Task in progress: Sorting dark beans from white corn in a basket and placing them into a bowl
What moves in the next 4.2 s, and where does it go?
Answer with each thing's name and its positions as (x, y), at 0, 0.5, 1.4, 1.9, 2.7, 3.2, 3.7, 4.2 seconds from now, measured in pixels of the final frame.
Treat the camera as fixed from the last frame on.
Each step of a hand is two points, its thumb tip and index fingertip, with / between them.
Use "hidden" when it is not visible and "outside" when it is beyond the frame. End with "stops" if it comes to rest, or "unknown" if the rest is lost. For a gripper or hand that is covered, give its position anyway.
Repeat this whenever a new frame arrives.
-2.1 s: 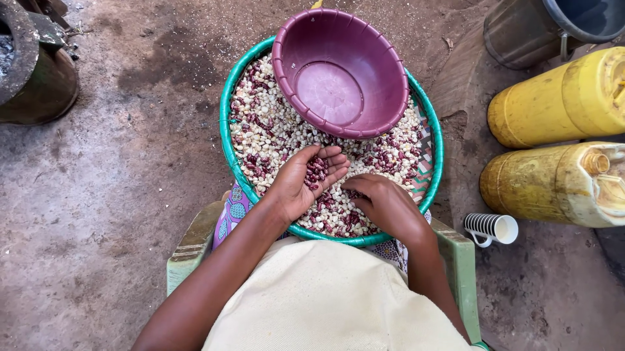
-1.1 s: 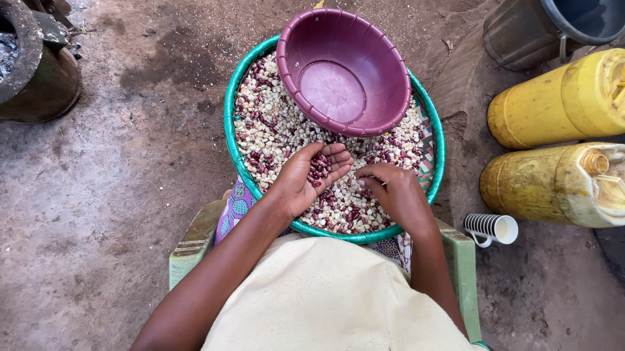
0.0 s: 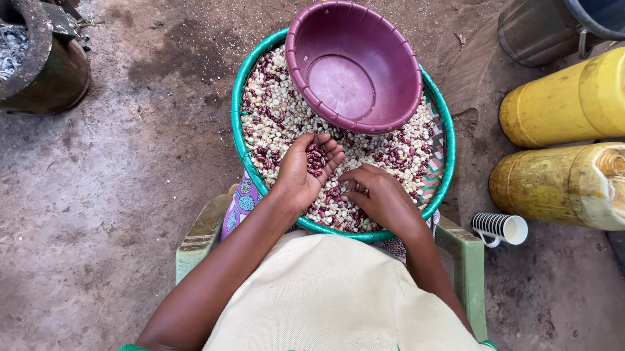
handful of dark red beans: (315, 160) (318, 160) (318, 160) (318, 159) (318, 158) (324, 162) (332, 167) (330, 175)
left hand: (314, 134)/(326, 138) (317, 134)/(331, 139) (318, 134)/(335, 135) (317, 135)/(331, 137) (314, 133)/(329, 135) (324, 136)/(341, 139) (334, 141)/(348, 146) (340, 142)/(352, 149)
right hand: (344, 193)/(340, 178) (347, 183)/(343, 175) (353, 173)/(346, 168) (327, 200)/(329, 179) (342, 189)/(338, 175) (361, 166)/(346, 158) (353, 166)/(342, 150) (330, 169)/(330, 165)

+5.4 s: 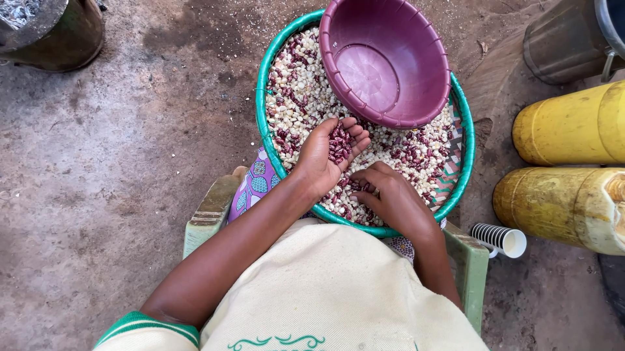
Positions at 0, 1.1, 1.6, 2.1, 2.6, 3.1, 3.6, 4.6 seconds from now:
left hand: (335, 120)/(352, 122) (347, 128)/(365, 131) (337, 121)/(353, 123) (341, 121)/(358, 123) (340, 121)/(358, 123) (340, 121)/(359, 124) (345, 128)/(361, 130) (335, 120)/(353, 120)
right hand: (354, 193)/(352, 178) (376, 159)/(378, 140) (348, 193)/(344, 176) (352, 186)/(348, 180) (346, 186)/(340, 179) (354, 179)/(347, 170) (378, 152)/(370, 134) (347, 187)/(345, 178)

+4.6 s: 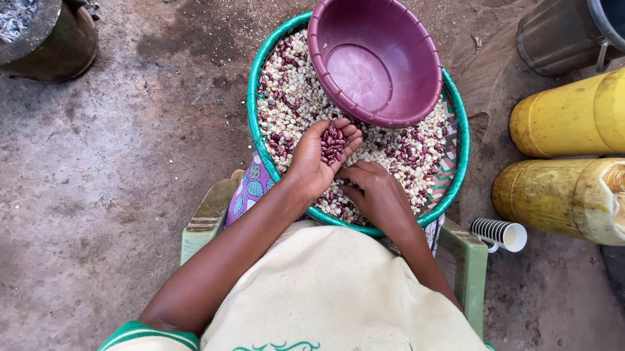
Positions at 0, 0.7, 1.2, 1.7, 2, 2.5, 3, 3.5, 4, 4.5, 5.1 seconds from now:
handful of dark red beans: (332, 143) (332, 144) (333, 144) (333, 144) (335, 145) (342, 152) (333, 142) stops
left hand: (328, 122)/(346, 121) (328, 121)/(345, 122) (328, 122)/(345, 123) (328, 120)/(346, 122) (330, 121)/(348, 122) (343, 130)/(360, 130) (328, 121)/(346, 119) stops
right hand: (342, 189)/(339, 180) (361, 175)/(358, 160) (347, 191)/(343, 180) (349, 188)/(346, 184) (362, 173)/(356, 168) (383, 150)/(373, 139) (344, 192)/(342, 170) (352, 178)/(345, 175) (362, 174)/(354, 169) (353, 188)/(342, 179) (355, 184)/(350, 177)

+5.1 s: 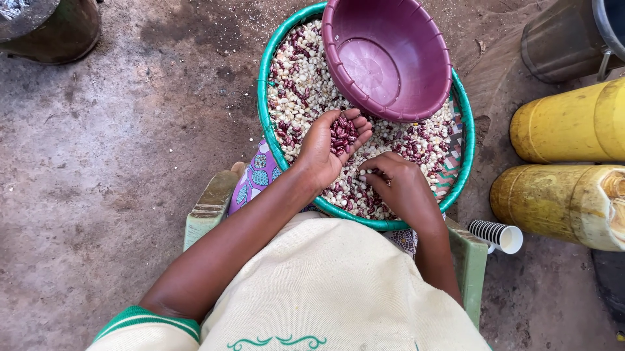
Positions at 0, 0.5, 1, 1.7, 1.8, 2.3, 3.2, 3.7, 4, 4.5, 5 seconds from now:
handful of dark red beans: (343, 136) (354, 144) (352, 148) (355, 146) (355, 146) (353, 146) (350, 140) (333, 129) stops
left hand: (338, 112)/(356, 112) (353, 123)/(372, 125) (361, 120)/(378, 123) (359, 121)/(377, 124) (359, 121)/(377, 124) (357, 124)/(372, 127) (350, 119)/(369, 120) (324, 102)/(342, 107) stops
right hand: (364, 176)/(360, 169) (380, 153)/(376, 143) (375, 141)/(372, 133) (380, 141)/(374, 133) (380, 141)/(374, 135) (350, 145)/(352, 138) (354, 155)/(353, 149) (366, 176)/(361, 164) (356, 177)/(350, 172) (352, 159)/(346, 152) (354, 162)/(351, 153)

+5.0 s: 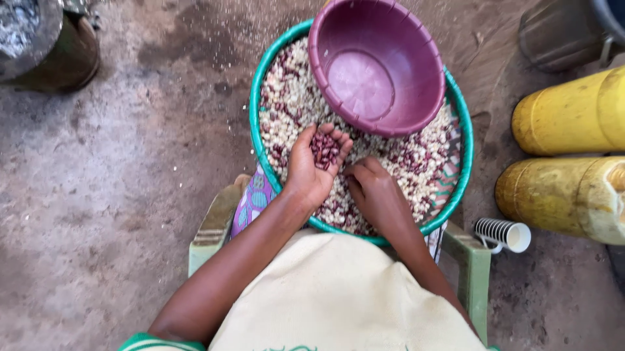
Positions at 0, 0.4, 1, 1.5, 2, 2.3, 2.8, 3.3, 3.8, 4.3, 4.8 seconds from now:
handful of dark red beans: (324, 150) (337, 156) (324, 148) (326, 148) (325, 148) (325, 148) (325, 150) (331, 153) (326, 148) stops
left hand: (314, 126)/(330, 128) (333, 133)/(350, 133) (317, 126)/(331, 123) (317, 128)/(331, 125) (316, 127)/(331, 123) (316, 126)/(331, 124) (317, 127)/(331, 124) (322, 133)/(338, 131) (318, 127)/(333, 126) stops
right hand: (349, 182)/(345, 173) (361, 170)/(360, 155) (344, 174)/(342, 164) (351, 168)/(346, 163) (358, 164)/(354, 158) (348, 172)/(345, 167) (351, 173)/(348, 166) (358, 161)/(354, 139) (357, 175)/(352, 171) (372, 167)/(370, 164) (365, 176)/(361, 175)

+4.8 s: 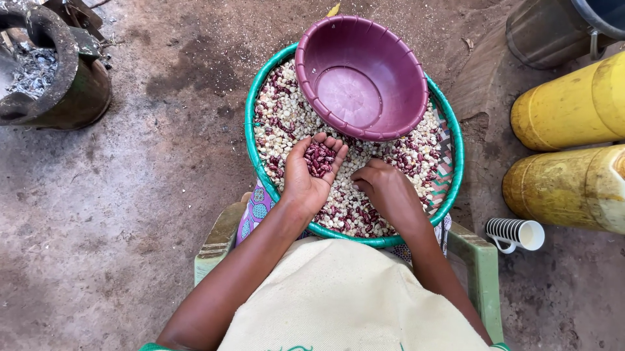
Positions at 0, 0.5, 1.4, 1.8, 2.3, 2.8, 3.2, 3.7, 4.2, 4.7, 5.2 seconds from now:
handful of dark red beans: (318, 159) (319, 159) (322, 160) (320, 157) (313, 153) (313, 153) (324, 158) (322, 160) (321, 159) (332, 166) (343, 171)
left hand: (310, 139)/(322, 136) (310, 139)/(323, 136) (313, 140)/(328, 137) (312, 137)/(326, 132) (303, 133)/(314, 129) (304, 134)/(316, 128) (315, 136)/(329, 133) (315, 138)/(328, 135) (313, 138)/(326, 135) (327, 144)/(344, 142) (342, 149)/(360, 150)
right hand: (358, 181)/(354, 181) (364, 182)/(356, 182) (361, 165)/(353, 161) (363, 155)/(351, 148) (338, 182)/(333, 179) (341, 177)/(334, 175) (353, 166)/(346, 148) (368, 225)/(363, 204) (369, 210)/(363, 205) (381, 175)/(374, 163) (387, 168)/(372, 151)

